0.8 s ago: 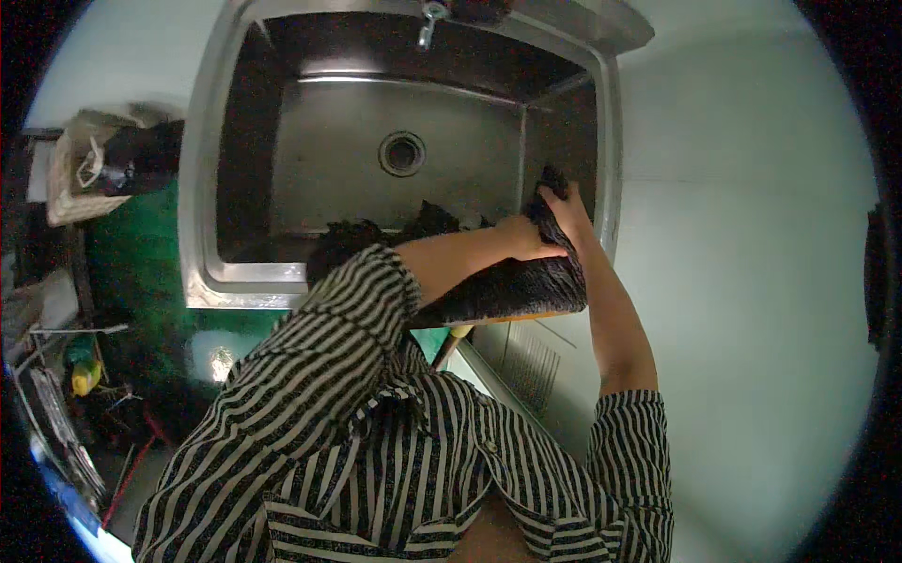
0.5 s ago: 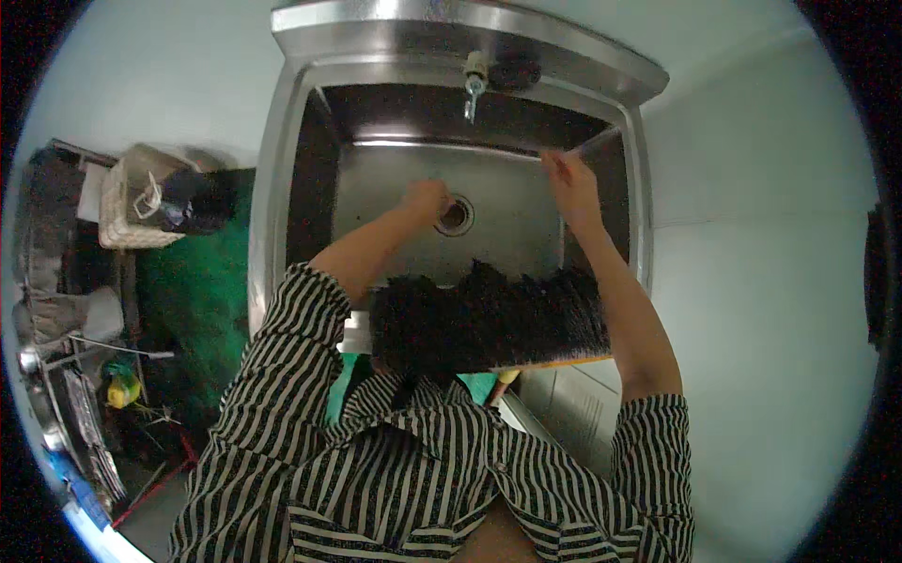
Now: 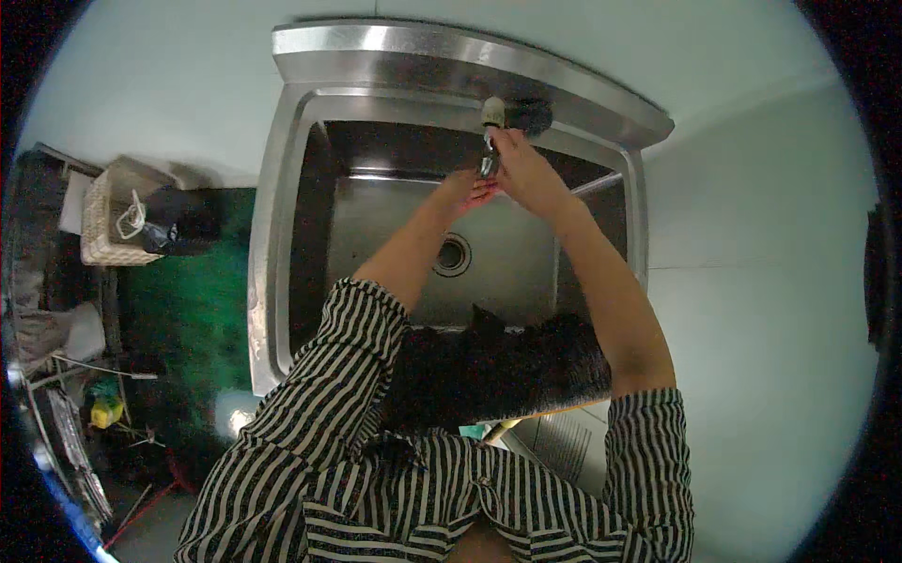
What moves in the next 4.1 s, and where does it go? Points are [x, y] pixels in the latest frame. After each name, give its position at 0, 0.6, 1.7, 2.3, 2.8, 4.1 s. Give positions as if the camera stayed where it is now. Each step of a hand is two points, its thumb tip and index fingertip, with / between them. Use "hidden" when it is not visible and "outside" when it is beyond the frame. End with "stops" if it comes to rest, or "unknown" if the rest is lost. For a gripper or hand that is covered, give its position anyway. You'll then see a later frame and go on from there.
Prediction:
black-bristled push broom with wooden handle: [500, 373] [500, 373] [500, 373] [528, 356] [489, 295] [628, 337]
chrome faucet lever: [493, 142] [507, 156] [507, 156] [507, 156] [507, 156] hidden
left hand: [480, 164]/[491, 173] [465, 172]/[479, 176] [479, 246]/[483, 227] [442, 202]/[437, 221] [495, 369]/[483, 358] [569, 334]/[550, 333]
right hand: [499, 163]/[491, 129] [477, 179]/[467, 181] [550, 191]/[539, 168] [544, 355]/[558, 332] [460, 434]/[485, 424] [499, 470]/[506, 473]

